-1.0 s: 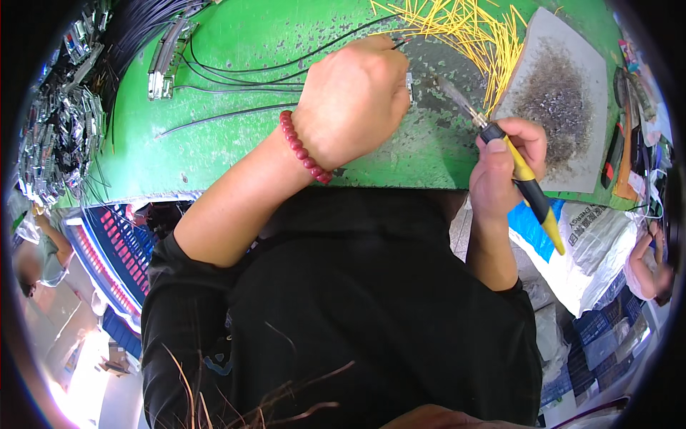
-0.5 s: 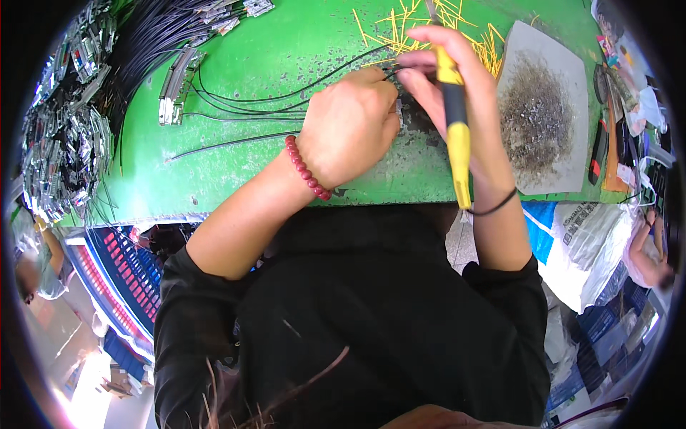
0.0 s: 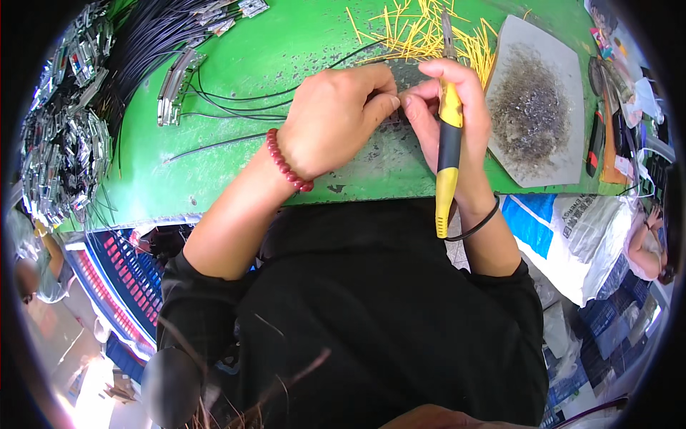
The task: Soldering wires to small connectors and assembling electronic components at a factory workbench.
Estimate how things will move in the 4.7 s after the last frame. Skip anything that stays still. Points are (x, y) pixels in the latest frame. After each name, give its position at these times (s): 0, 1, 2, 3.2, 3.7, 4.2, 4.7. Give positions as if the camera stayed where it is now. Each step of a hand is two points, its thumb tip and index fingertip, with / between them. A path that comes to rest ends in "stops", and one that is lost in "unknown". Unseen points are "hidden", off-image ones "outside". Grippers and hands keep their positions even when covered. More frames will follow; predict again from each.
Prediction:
yellow and black soldering iron: (450, 123) (466, 139) (490, 163) hidden (494, 162) stops
thin black wire: (263, 108) (259, 114) (260, 112) (250, 112) (250, 111) (247, 124) (247, 124)
thin black wire: (281, 92) (281, 92) (281, 92) (281, 92) (281, 92) (281, 92) (243, 102)
left hand: (385, 101)/(381, 95) (383, 105)/(375, 106) (374, 103)/(370, 103) (376, 99)/(368, 97) (375, 98)/(367, 97) (379, 92)/(373, 89) (347, 67)/(339, 66)
right hand: (406, 97)/(421, 66) (431, 96)/(443, 71) (454, 146)/(469, 134) unknown

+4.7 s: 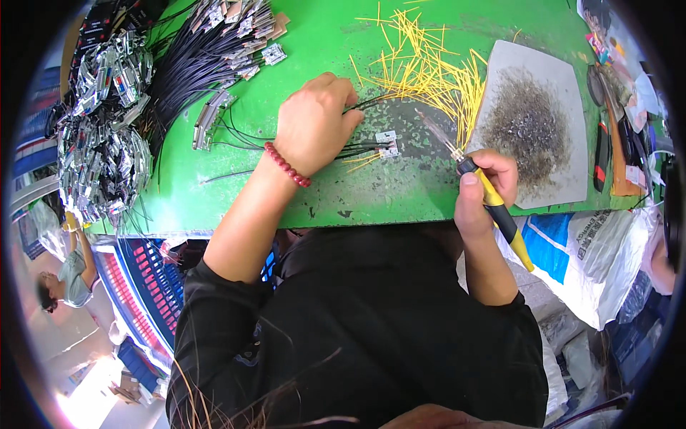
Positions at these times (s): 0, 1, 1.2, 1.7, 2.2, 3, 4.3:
yellow and black soldering iron: (485, 188) (447, 145) (445, 143) (450, 157) (440, 155) (446, 170) (419, 159)
thin black wire: (257, 148) (257, 148) (257, 148) (257, 148) (257, 148) (257, 148) (272, 153)
thin black wire: (268, 138) (268, 146) (269, 149) (272, 151) (275, 152) (272, 152) (289, 152)
small silver connector board: (387, 145) (387, 145) (387, 145) (387, 145) (387, 145) (387, 145) (389, 159)
left hand: (355, 108)/(348, 108) (373, 138)/(369, 132) (371, 150)/(366, 144) (368, 144)/(364, 141) (371, 158)/(367, 155) (367, 148)/(361, 149) (377, 165)/(376, 162)
right hand: (462, 176)/(478, 160) (394, 125)/(403, 84) (392, 125)/(394, 90) (403, 140)/(418, 105) (396, 143)/(403, 106) (403, 158)/(418, 125) (400, 152)/(385, 129)

